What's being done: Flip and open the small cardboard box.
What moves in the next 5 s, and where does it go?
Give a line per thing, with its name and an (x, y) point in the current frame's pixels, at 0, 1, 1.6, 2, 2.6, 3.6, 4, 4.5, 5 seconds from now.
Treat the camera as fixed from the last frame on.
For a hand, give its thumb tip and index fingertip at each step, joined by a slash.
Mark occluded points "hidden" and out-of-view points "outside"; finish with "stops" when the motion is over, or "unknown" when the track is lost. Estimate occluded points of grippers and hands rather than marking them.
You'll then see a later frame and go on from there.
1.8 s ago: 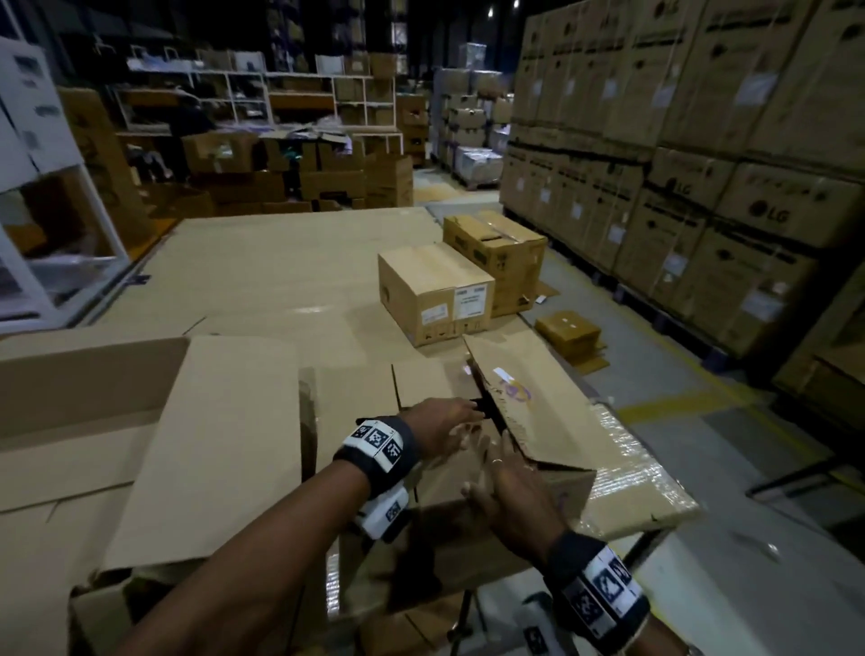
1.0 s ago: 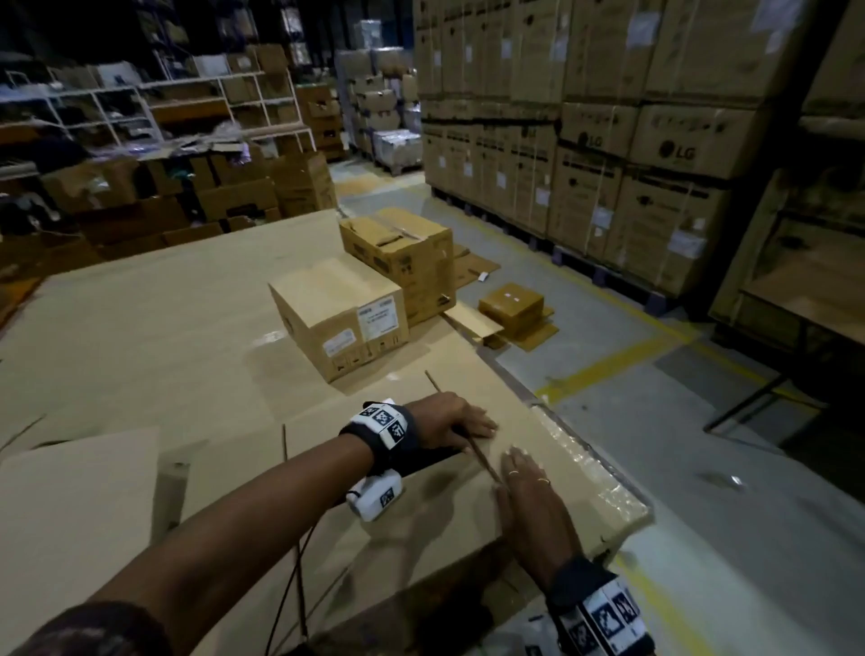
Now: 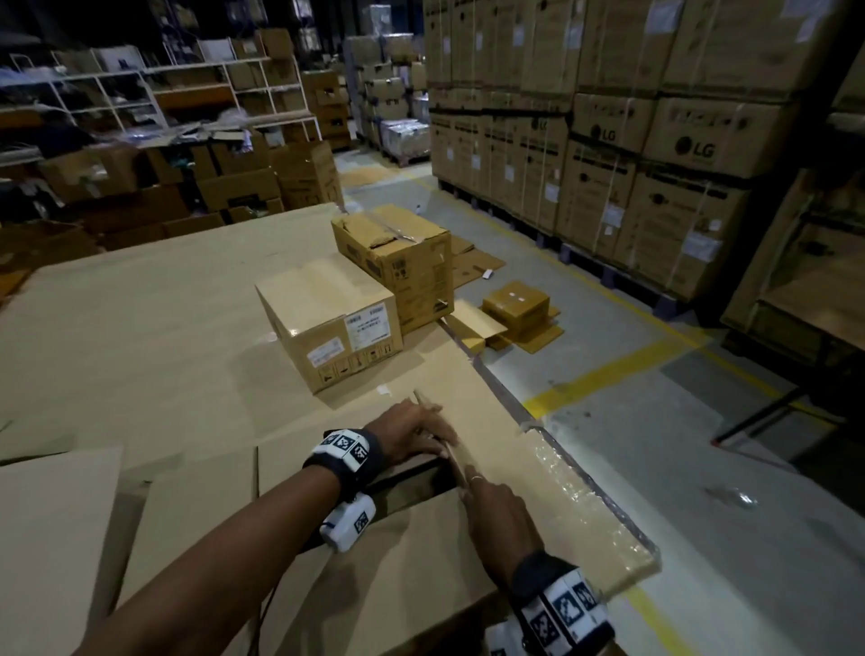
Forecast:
plain brown cardboard box with small sticker: (385, 541) (357, 548) outside (349, 640) (359, 584) (363, 599) (342, 654) (345, 606) (361, 531)
left hand: (444, 450)/(454, 439) (336, 569)/(338, 510) outside outside outside outside (299, 642)/(291, 598) (324, 541)/(318, 515) (340, 501)/(323, 469)
right hand: (468, 489)/(466, 474) (393, 578)/(380, 493) outside outside outside outside/(437, 641) (439, 624)/(412, 597) (353, 520)/(339, 498) (376, 495)/(370, 441)

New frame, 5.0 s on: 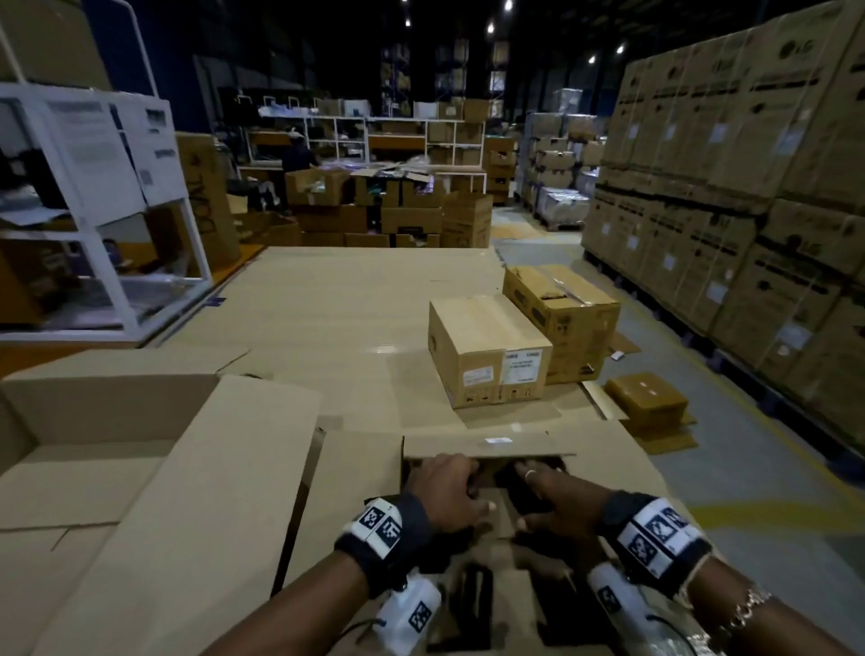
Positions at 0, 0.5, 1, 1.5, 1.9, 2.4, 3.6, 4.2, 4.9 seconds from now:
plain brown cardboard box with small sticker: (497, 541) (480, 492) (474, 511) (470, 523) (470, 528) (484, 543) (521, 568) (499, 557) (204, 555)
left hand: (494, 503)/(477, 472) (462, 433)/(459, 421) (465, 435)/(465, 434) (421, 441)/(426, 431) (419, 441)/(422, 424) (383, 519)/(359, 480) (398, 575)/(420, 518) (346, 564)/(390, 489) outside
right hand: (520, 514)/(519, 465) (482, 434)/(480, 409) (478, 435)/(478, 442) (507, 433)/(506, 436) (514, 440)/(511, 415) (570, 517)/(577, 463) (646, 553)/(627, 533) (618, 545)/(607, 523) (452, 494)/(432, 436)

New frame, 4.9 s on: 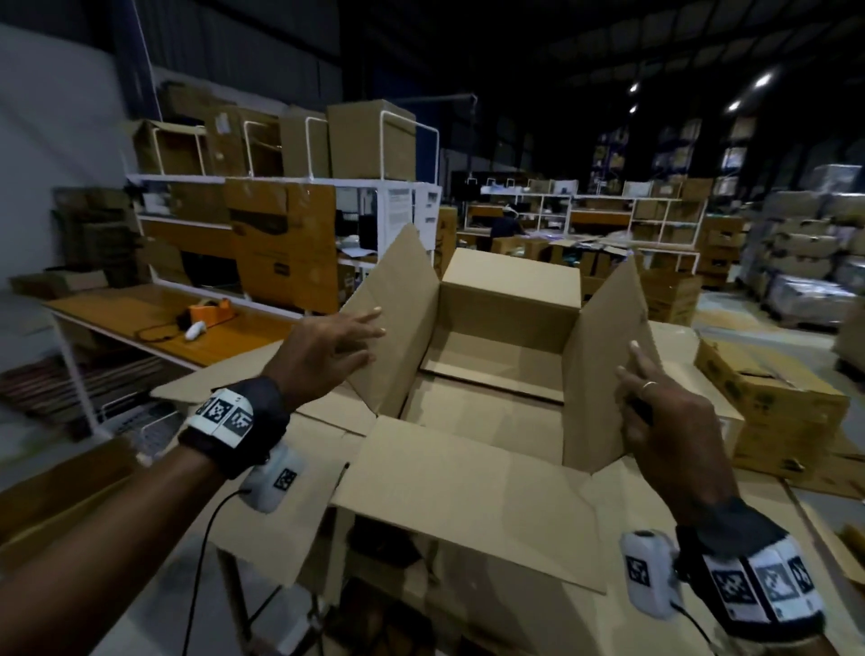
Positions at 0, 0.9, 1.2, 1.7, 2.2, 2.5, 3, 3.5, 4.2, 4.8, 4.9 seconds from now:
plain brown cardboard box with small sticker: (489, 399) (309, 348) (302, 359) (292, 392) (294, 393) (290, 391) (299, 397) (284, 386) (259, 361) (372, 399) (372, 399)
left hand: (369, 362)/(383, 332) (227, 329)/(236, 317) (233, 343)/(240, 333) (245, 376)/(252, 370) (250, 381)/(253, 382) (245, 386)/(249, 379) (251, 403)/(263, 384) (251, 388)/(264, 372) (275, 406)/(300, 381) (453, 484)/(459, 465) (474, 496)/(478, 477)
right hand: (623, 421)/(617, 383) (387, 349)/(387, 322) (375, 365)/(375, 341) (357, 405)/(355, 388) (354, 414)/(349, 405) (348, 416)/(352, 411) (341, 436)/(375, 422) (313, 420)/(319, 420) (315, 421)/(343, 404) (487, 525)/(514, 508) (516, 537)/(548, 513)

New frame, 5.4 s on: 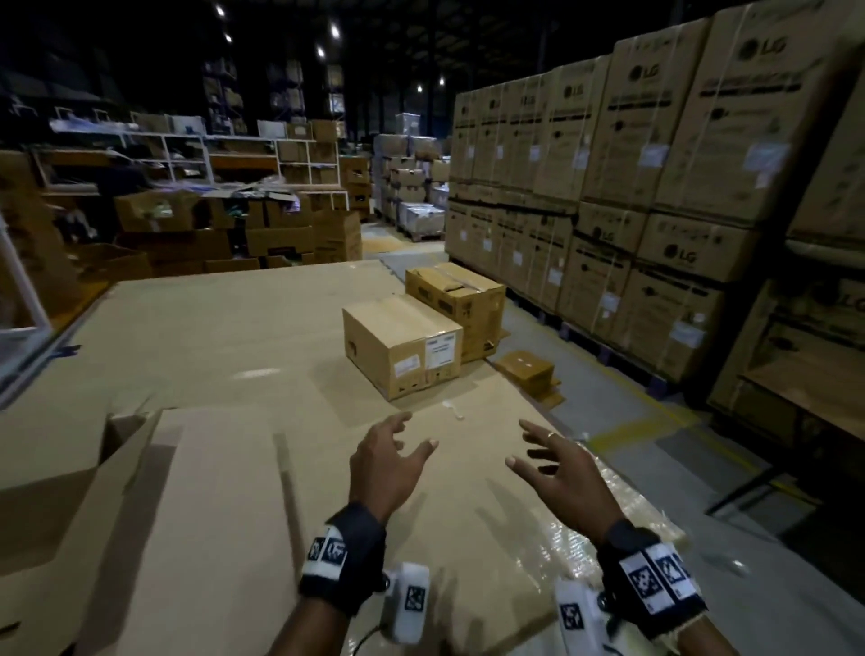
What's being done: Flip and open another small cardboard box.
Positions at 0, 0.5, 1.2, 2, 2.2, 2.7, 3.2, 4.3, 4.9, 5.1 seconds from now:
light taped cardboard box with white labels: (401, 345) (401, 345) (409, 339) (424, 382) (440, 410) (469, 448) (458, 453) (466, 442) (481, 471) (500, 467)
left hand: (436, 438)/(413, 413) (435, 365)/(409, 352) (423, 354)/(396, 339) (433, 409)/(397, 384) (453, 444)/(412, 415) (497, 507)/(446, 472) (467, 466)/(429, 436) (495, 541)/(423, 485) (496, 550)/(445, 510) (513, 480)/(435, 443)
right hand: (510, 461)/(519, 419) (473, 353)/(481, 329) (445, 348)/(449, 330) (474, 396)/(474, 368) (496, 428)/(495, 396) (537, 482)/(536, 447) (511, 454)/(499, 414) (545, 513)/(537, 464) (568, 526)/(576, 481) (571, 453)/(585, 412)

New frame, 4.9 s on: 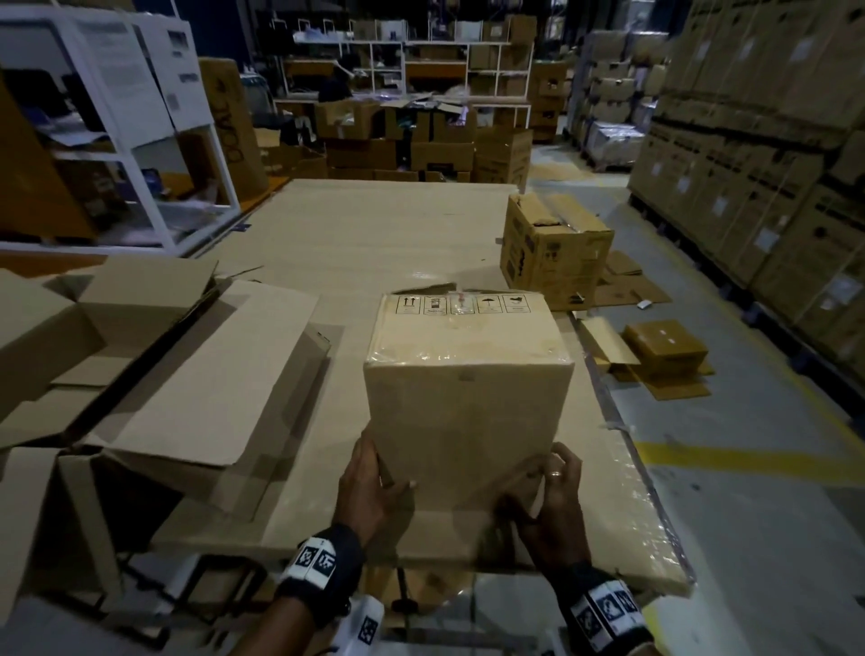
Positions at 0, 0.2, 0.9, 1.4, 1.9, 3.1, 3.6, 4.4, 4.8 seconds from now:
light taped cardboard box with white labels: (465, 413) (464, 412) (465, 351) (464, 409) (458, 428) (448, 418) (435, 446) (441, 435) (447, 428)
left hand: (420, 480)/(389, 427) (424, 420)/(367, 359) (413, 368)/(400, 317) (413, 479)/(412, 402) (399, 519)/(420, 491) (387, 440)/(385, 419) (372, 455)/(355, 449) (377, 414)/(367, 426) (387, 386)/(375, 403)
right hand: (508, 495)/(529, 455) (514, 422)/(550, 385) (509, 373)/(521, 329) (493, 485)/(511, 407) (509, 542)/(496, 494) (433, 353)/(408, 340) (394, 385)/(381, 387) (393, 375)/(379, 374) (398, 355)/(385, 356)

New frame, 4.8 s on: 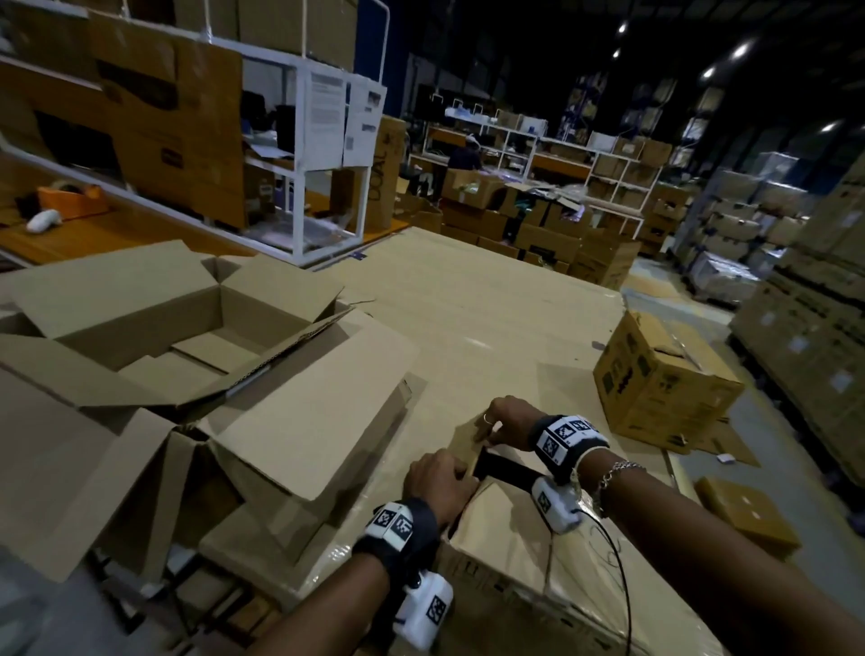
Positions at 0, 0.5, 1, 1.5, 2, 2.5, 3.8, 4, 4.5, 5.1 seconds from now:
light taped cardboard box with white labels: (527, 548) (526, 550) (525, 524) (527, 544) (547, 552) (548, 543) (570, 520) (554, 547) (528, 554) (530, 548)
left hand: (479, 476)/(461, 488) (480, 471)/(469, 470) (508, 485)/(518, 476) (564, 479)/(588, 479) (625, 519)/(656, 536) (634, 529)/(655, 534) (586, 490)/(595, 483) (538, 573)/(546, 564) (497, 586)/(499, 580) (519, 587)/(512, 579)
right hand: (491, 441)/(478, 437) (498, 434)/(477, 429) (523, 561)/(519, 536) (572, 569)/(563, 568) (650, 594)/(652, 583) (647, 587)/(643, 603) (671, 541)/(631, 538) (619, 620)/(598, 596) (566, 649)/(553, 615) (527, 599)/(525, 610)

